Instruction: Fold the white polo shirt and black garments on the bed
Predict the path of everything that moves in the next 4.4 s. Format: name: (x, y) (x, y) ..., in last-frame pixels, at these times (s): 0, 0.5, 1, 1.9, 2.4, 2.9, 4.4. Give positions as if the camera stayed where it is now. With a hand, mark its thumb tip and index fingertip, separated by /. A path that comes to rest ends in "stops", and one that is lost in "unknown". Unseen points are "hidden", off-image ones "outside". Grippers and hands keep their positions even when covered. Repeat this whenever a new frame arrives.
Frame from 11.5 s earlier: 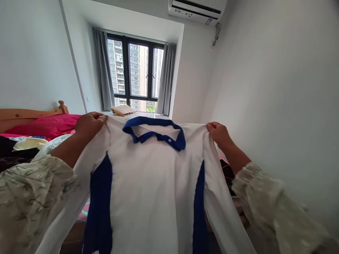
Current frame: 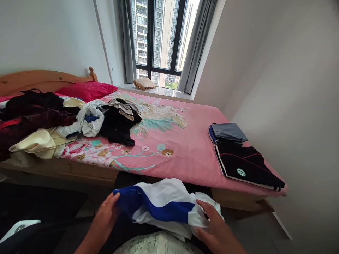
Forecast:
white polo shirt with blue trim: (167, 208) (158, 198) (165, 198) (189, 182) (192, 165) (193, 156) (189, 169)

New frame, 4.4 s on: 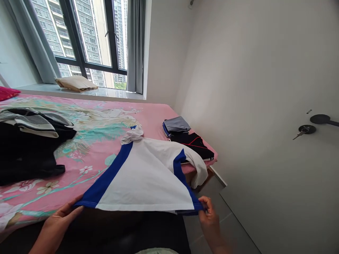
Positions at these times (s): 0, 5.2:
white polo shirt with blue trim: (143, 178) (135, 188)
left hand: (87, 206)/(86, 197) (102, 186)/(106, 184)
right hand: (200, 208)/(200, 203) (168, 173)/(167, 177)

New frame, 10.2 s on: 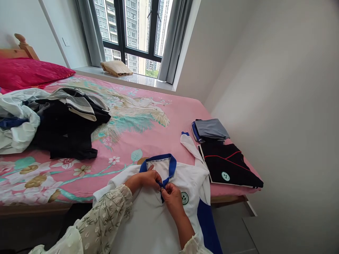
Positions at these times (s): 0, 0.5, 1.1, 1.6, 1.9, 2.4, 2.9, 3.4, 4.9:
left hand: (160, 190)/(158, 189) (160, 188)/(157, 188) (160, 186)/(155, 185) (159, 186)/(155, 183) (159, 186)/(155, 184) (161, 189)/(156, 186) (150, 179)/(155, 178) (160, 180)/(157, 182) (159, 180)/(156, 181)
right hand: (162, 189)/(165, 192) (164, 189)/(165, 192) (165, 189)/(165, 192) (164, 190)/(164, 191) (165, 191)/(164, 192) (166, 186)/(166, 190) (172, 178)/(166, 174) (174, 183)/(168, 181) (162, 181)/(162, 177)

